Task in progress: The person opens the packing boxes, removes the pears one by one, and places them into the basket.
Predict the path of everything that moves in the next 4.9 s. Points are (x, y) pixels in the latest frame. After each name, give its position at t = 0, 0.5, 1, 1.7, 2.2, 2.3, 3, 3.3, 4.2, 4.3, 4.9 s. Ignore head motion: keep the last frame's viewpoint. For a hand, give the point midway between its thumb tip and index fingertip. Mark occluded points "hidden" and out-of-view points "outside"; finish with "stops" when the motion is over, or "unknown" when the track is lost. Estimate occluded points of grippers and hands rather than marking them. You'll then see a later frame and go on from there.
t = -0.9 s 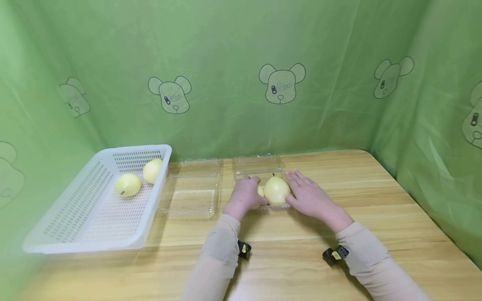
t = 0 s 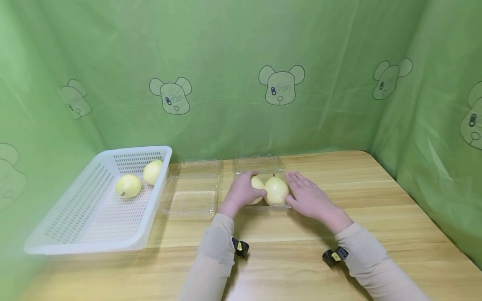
yellow pear: (252, 191) (252, 188) (250, 185) (246, 179) (231, 172) (227, 171) (191, 161) (181, 157) (146, 150) (141, 150) (121, 159)
left hand: (273, 182) (272, 179) (269, 175) (266, 170) (251, 164) (246, 163) (212, 154) (202, 150) (167, 141) (163, 141) (143, 148)

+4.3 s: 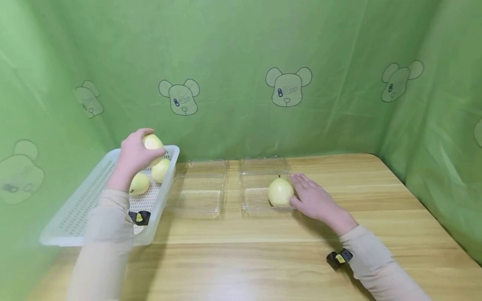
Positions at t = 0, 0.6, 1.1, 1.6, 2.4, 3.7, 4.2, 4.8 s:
yellow pear: (151, 149) (131, 157) (126, 164) (123, 172) (118, 182) (116, 193) (116, 196) (118, 197)
left hand: (171, 140) (152, 147) (145, 154) (143, 161) (138, 170) (135, 180) (139, 185) (141, 186)

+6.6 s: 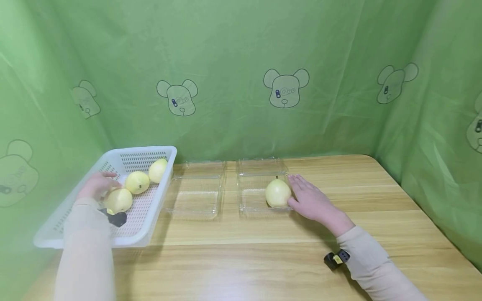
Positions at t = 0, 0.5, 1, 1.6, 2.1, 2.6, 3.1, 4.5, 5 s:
left hand: (132, 180) (124, 168) (115, 156) (114, 138) (130, 120) (163, 115) (199, 124) (274, 154) (288, 167)

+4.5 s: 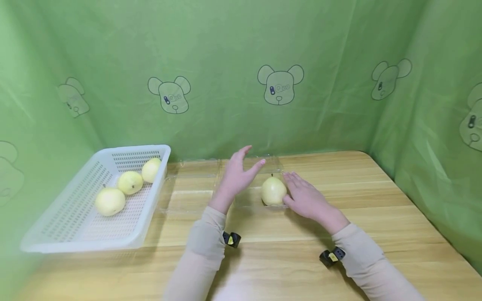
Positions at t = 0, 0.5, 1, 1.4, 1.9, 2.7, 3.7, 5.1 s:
yellow pear: (273, 191) (273, 191) (274, 191) (274, 191) (268, 191) (258, 189) (257, 184) (236, 162)
left hand: (269, 152) (283, 165) (286, 177) (285, 179) (282, 183) (276, 188) (273, 181) (253, 160)

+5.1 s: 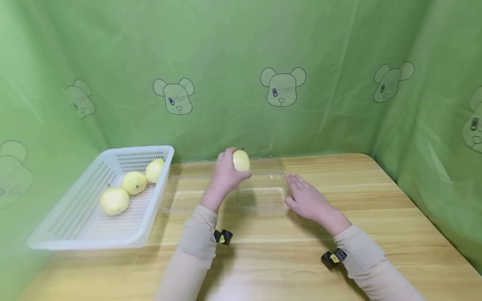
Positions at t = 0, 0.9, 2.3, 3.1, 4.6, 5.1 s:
yellow pear: (238, 163) (205, 156) (150, 154) (144, 166) (144, 189) (143, 193)
left hand: (255, 161) (223, 153) (170, 151) (163, 163) (168, 184) (166, 192)

